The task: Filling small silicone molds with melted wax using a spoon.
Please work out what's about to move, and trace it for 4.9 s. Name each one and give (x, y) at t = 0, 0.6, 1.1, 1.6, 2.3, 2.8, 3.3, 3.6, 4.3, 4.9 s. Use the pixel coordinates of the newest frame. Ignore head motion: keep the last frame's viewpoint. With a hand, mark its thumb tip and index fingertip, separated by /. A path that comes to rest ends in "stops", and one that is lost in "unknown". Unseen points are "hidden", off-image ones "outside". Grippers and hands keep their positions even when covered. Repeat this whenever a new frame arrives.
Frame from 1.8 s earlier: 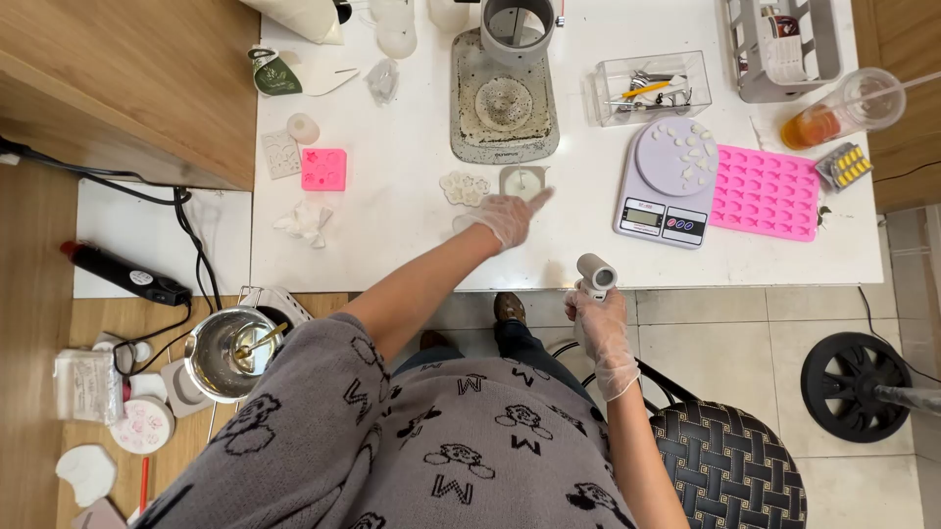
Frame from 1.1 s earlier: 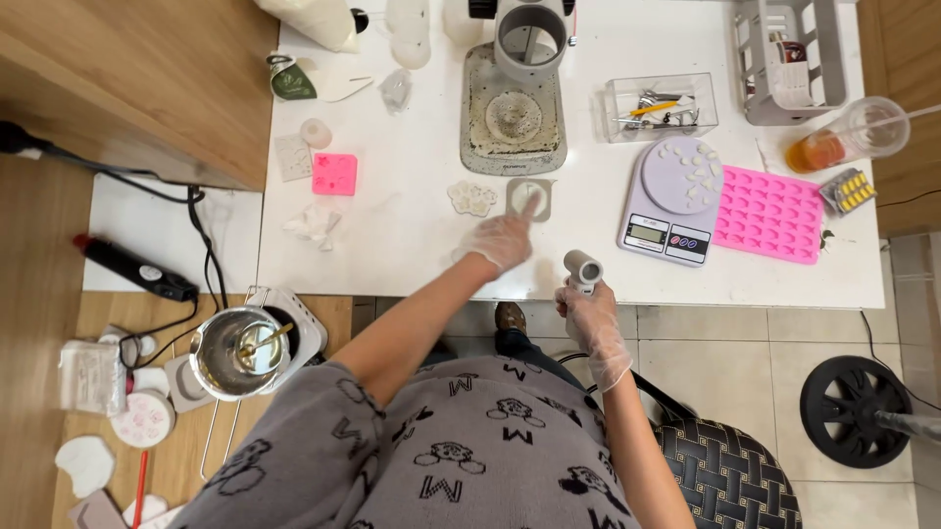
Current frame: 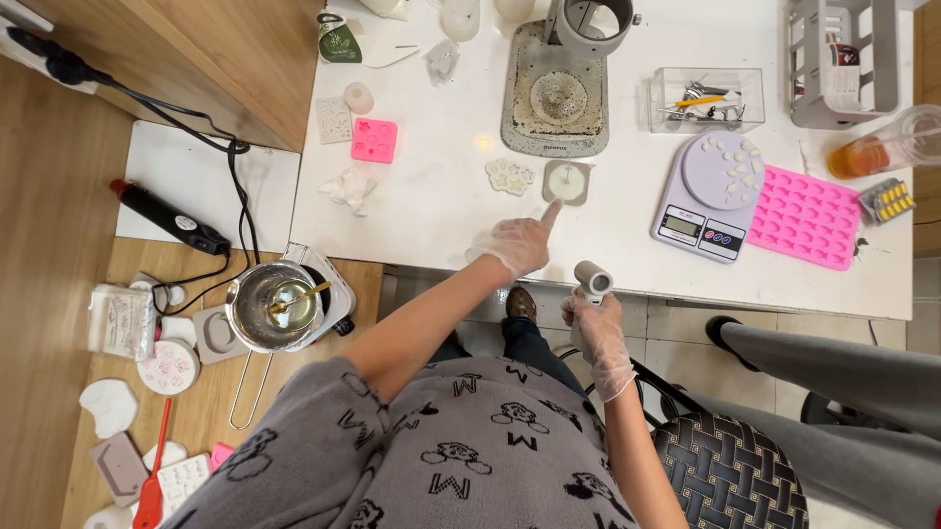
white handheld mini fan: (593, 282) (503, 263) (460, 255) (363, 382) outside outside (251, 444) (235, 463) (248, 494) (248, 494)
long gold spoon: (301, 297) (301, 297) (301, 297) (301, 297) (301, 297) (301, 297) (301, 297) (301, 297) (301, 297) (326, 317)
left hand: (538, 244)/(556, 203) (470, 330)/(465, 278) (241, 327)/(197, 297) (297, 426)/(262, 421) outside outside outside outside (191, 528)/outside (216, 494)/(151, 510)
right hand: (564, 302)/(569, 295) (490, 285)/(495, 277) (459, 278)/(455, 257) (378, 397)/(378, 377) outside outside (262, 437)/(266, 395) (262, 451)/(258, 412) (341, 425)/(344, 389) (369, 272)/(369, 260)

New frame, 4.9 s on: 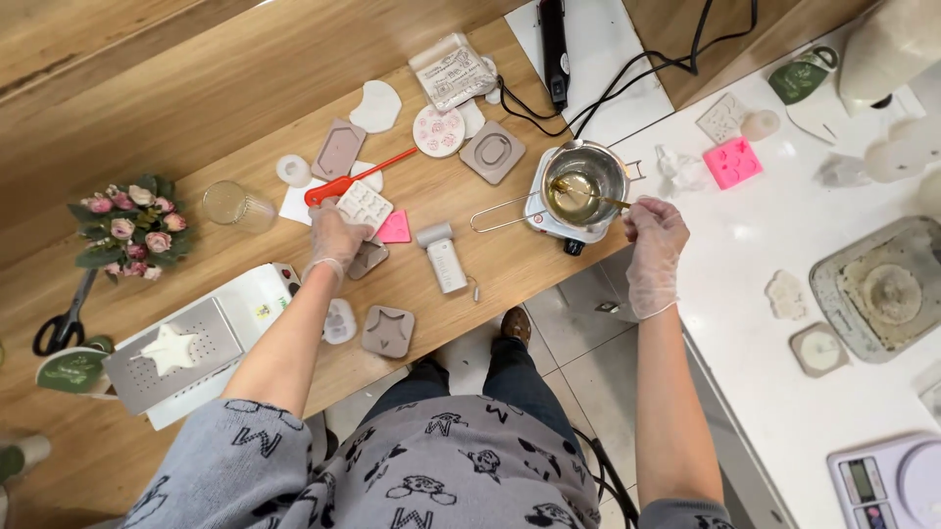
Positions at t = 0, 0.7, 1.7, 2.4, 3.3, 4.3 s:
white multi-cavity silicone mold: (363, 207) (421, 203) (502, 193) (410, 202) (309, 302) (165, 396)
steel melting pot with wire handle: (584, 185) (584, 185) (584, 185) (584, 185) (584, 185) (299, 255)
long gold spoon: (598, 197) (597, 192) (590, 190) outside stops
left hand: (373, 234)/(337, 201) (414, 208)/(409, 186) (476, 229)/(484, 176) (397, 211)/(393, 193) (276, 323)/(284, 290) (126, 392)/(144, 399)
right hand: (632, 206)/(642, 199) (633, 191)/(625, 183) (636, 195)/(624, 186) (672, 210)/(669, 206) (562, 182)/(557, 183) (266, 350)/(257, 360)

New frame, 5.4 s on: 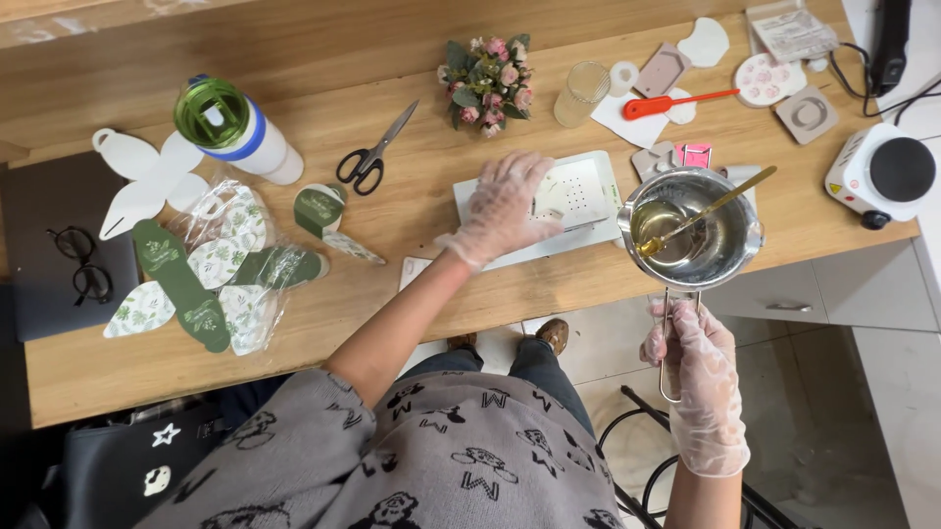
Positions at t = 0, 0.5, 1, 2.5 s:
steel melting pot with wire handle: (688, 228) (703, 236) (638, 231) (516, 191)
white wax star: hidden hidden (495, 213) (308, 202)
left hand: (561, 227)/(550, 158) (547, 218)/(551, 160) (498, 242)/(496, 155) (325, 222)/(300, 174)
right hand: (684, 307)/(657, 310) (694, 315)/(671, 316) (649, 300)/(627, 312) (535, 254)/(524, 262)

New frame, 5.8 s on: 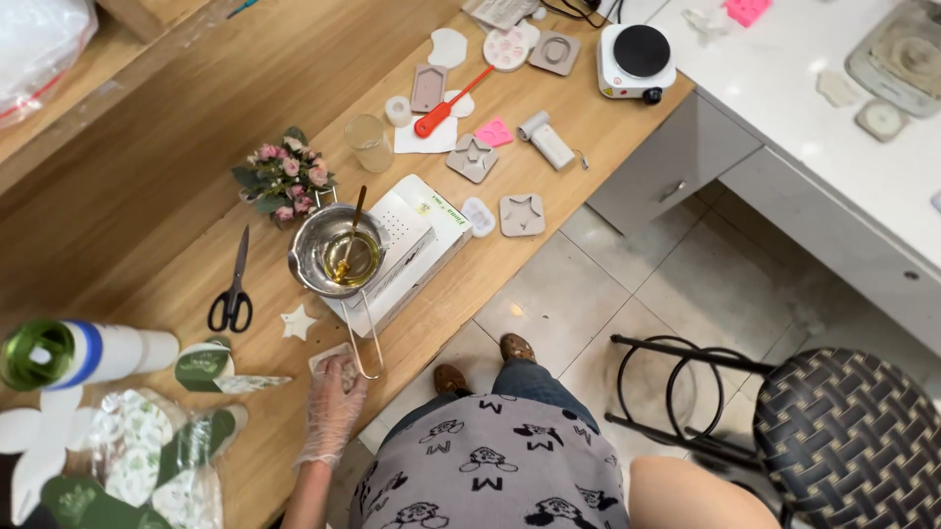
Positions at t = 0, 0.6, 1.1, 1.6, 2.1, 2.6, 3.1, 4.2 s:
white multi-cavity silicone mold: (332, 363) (333, 363) (328, 347) (320, 346) (310, 335) (286, 298) (261, 272) (259, 252)
long gold spoon: (353, 231) (353, 231) (353, 231) (352, 206) (336, 205) (342, 192) (357, 206) (335, 183)
left hand: (363, 377)/(351, 356) (376, 378)/(356, 371) (360, 355)/(306, 362) (356, 345)/(307, 357) (297, 329)/(291, 318) (258, 296)/(265, 283) (239, 271)/(250, 258) (233, 258)/(244, 246)

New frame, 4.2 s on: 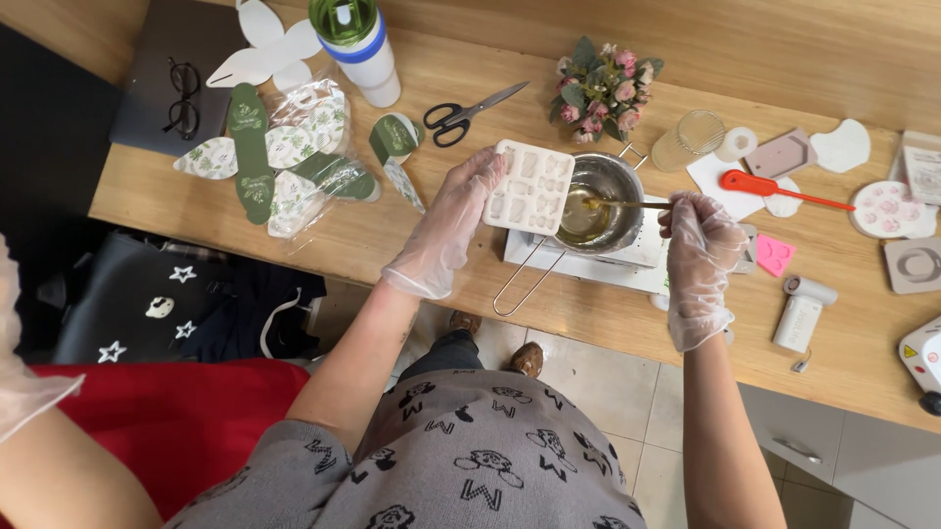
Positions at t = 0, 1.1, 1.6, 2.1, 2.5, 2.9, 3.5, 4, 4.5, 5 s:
white multi-cavity silicone mold: (528, 187) (567, 208) (596, 213) (598, 211) (599, 209) (549, 200) (526, 198) (608, 222) (619, 223) (621, 222)
long gold spoon: (632, 204) (693, 192) (681, 195) (693, 189) (688, 189) (674, 208) (642, 221) (717, 200) (735, 202) (718, 209)
left hand: (497, 154)/(508, 148) (549, 213)/(565, 180) (575, 216)/(597, 183) (574, 212)/(595, 180) (573, 211)/(596, 180) (533, 202)/(545, 175) (514, 203)/(522, 170) (584, 218)/(606, 195) (594, 220)/(618, 197) (594, 220)/(618, 195)
right hand: (681, 199)/(669, 199) (786, 200)/(784, 192) (779, 196)/(768, 193) (792, 196)/(774, 191) (783, 201)/(768, 193) (744, 214)/(732, 205) (702, 222)/(698, 219) (814, 213)/(802, 206) (835, 219)/(817, 214) (805, 238)/(792, 224)

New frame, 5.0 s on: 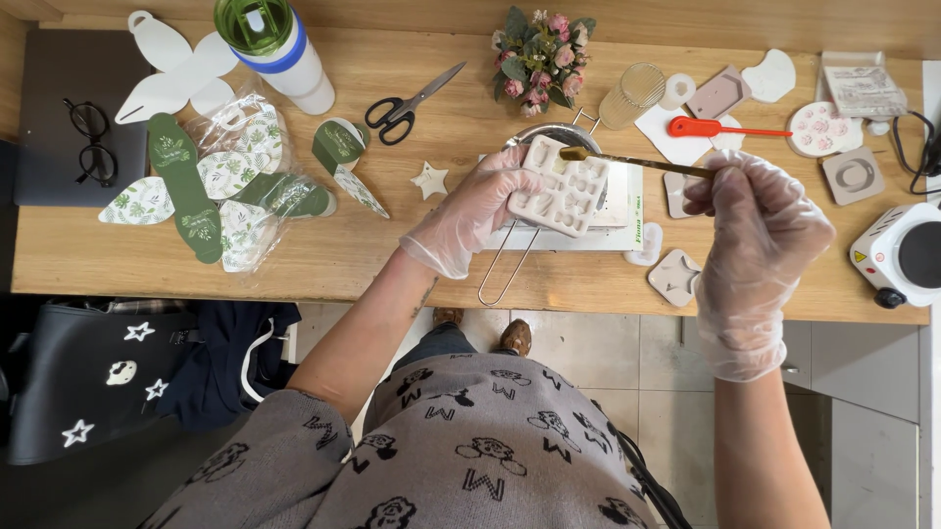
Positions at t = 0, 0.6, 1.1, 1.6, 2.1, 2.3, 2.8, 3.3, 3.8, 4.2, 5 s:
white multi-cavity silicone mold: (559, 185) (457, 167) (470, 171) (541, 184) (549, 186) (547, 190) (535, 190) (451, 144) (471, 146) (536, 171) (544, 179)
long gold spoon: (643, 162) (598, 171) (595, 185) (650, 163) (630, 172) (630, 175) (624, 177) (585, 180) (593, 186) (639, 157) (636, 153)
left hand: (532, 189)/(552, 158) (445, 174)/(447, 141) (454, 177)/(455, 146) (514, 181)/(538, 156) (521, 184)/(555, 159) (521, 185)/(549, 165) (508, 184)/(537, 162) (433, 145)/(442, 119) (452, 147)/(462, 121) (508, 167)/(531, 144) (515, 176)/(545, 150)
right hand: (729, 174)/(716, 162) (645, 167)/(632, 162) (653, 183)/(646, 179) (741, 174)/(728, 167) (709, 200)/(698, 188) (710, 203)/(698, 194) (711, 207)/(702, 198) (629, 185)/(621, 178) (655, 194)/(651, 189) (733, 176)/(724, 169) (731, 180)/(717, 170)

